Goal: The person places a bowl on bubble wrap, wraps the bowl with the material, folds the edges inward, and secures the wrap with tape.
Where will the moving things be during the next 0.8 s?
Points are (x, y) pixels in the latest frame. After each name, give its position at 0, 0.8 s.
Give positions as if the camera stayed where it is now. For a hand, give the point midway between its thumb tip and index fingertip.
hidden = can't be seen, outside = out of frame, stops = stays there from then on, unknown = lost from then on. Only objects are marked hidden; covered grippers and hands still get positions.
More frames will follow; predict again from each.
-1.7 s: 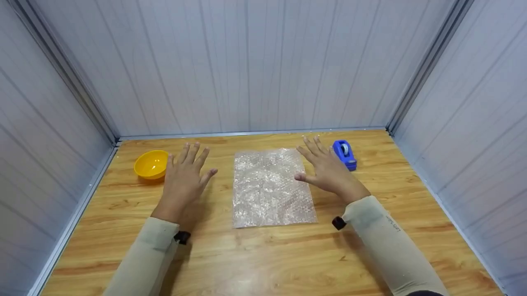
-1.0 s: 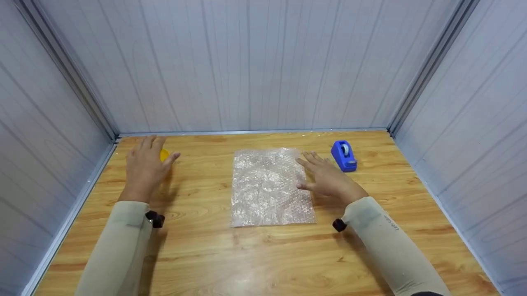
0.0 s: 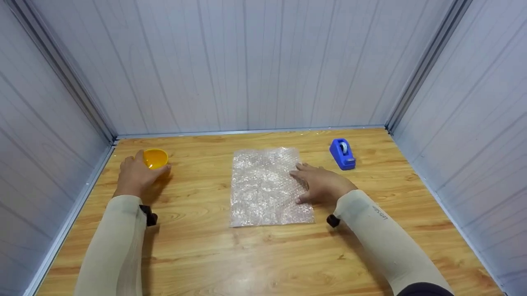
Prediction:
yellow plastic bowl: (154, 162) (170, 156)
left hand: (153, 157) (169, 152)

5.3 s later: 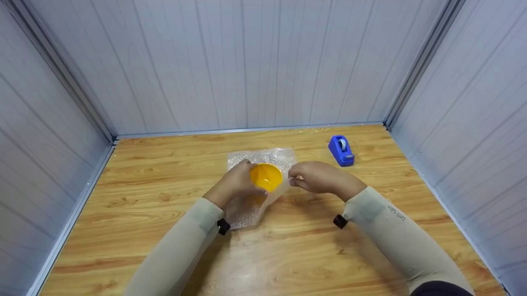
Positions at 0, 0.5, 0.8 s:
left hand: (261, 182) (259, 176) (260, 163)
right hand: (289, 183) (271, 169) (268, 167)

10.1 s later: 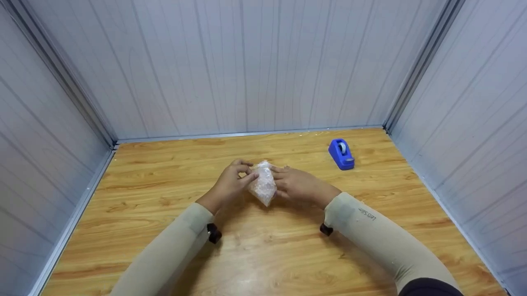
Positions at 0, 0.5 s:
right hand: (265, 185) (273, 178)

